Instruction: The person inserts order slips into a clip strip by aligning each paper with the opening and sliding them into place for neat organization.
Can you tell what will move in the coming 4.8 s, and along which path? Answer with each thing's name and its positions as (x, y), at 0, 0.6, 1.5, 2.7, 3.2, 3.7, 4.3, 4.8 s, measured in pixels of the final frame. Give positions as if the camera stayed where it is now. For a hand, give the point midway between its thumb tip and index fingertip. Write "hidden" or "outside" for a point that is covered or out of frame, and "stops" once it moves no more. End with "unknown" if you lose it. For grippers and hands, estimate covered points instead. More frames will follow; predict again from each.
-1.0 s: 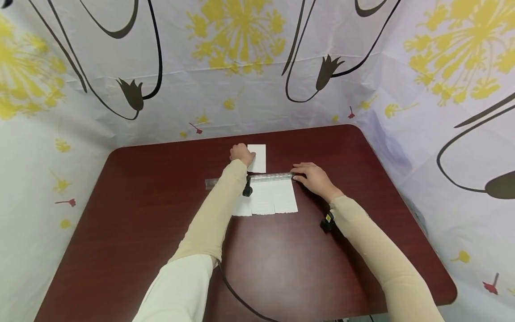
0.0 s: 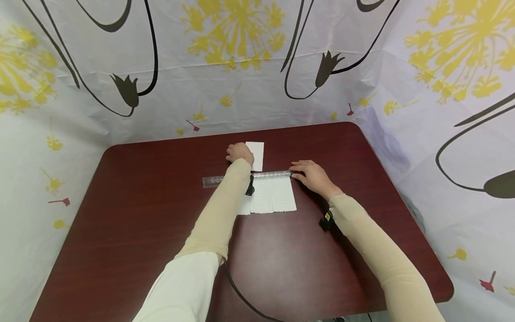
white paper order slip: (255, 157) (256, 156) (254, 155) (248, 149) (232, 151) (223, 155) (212, 165) (204, 172)
left hand: (251, 152) (250, 151) (247, 150) (241, 147) (225, 150) (218, 153) (206, 162) (197, 170)

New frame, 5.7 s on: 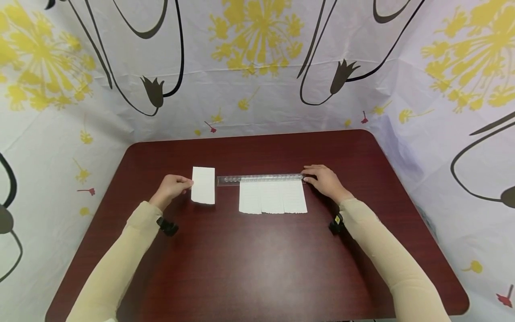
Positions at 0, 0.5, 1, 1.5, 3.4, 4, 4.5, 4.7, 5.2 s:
white paper order slip: (204, 185) (203, 190) (203, 195) (206, 196) (217, 197) stops
left hand: (197, 184) (197, 189) (197, 194) (200, 195) (211, 192) (210, 192) (209, 189) (208, 187) (219, 195)

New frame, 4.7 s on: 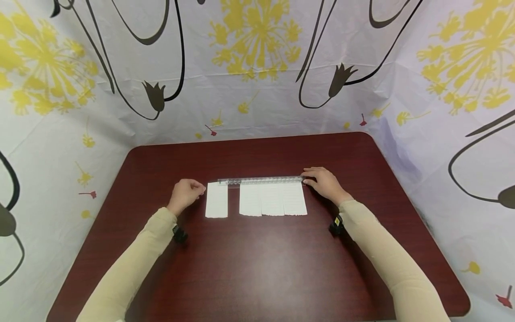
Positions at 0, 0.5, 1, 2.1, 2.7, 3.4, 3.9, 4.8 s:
white paper order slip: (217, 199) (217, 199) (218, 198) (222, 198) (223, 198) (228, 197) (229, 197) hidden
left hand: (208, 189) (219, 197) (227, 205) (232, 204) (233, 204) (238, 203) (240, 203) unknown

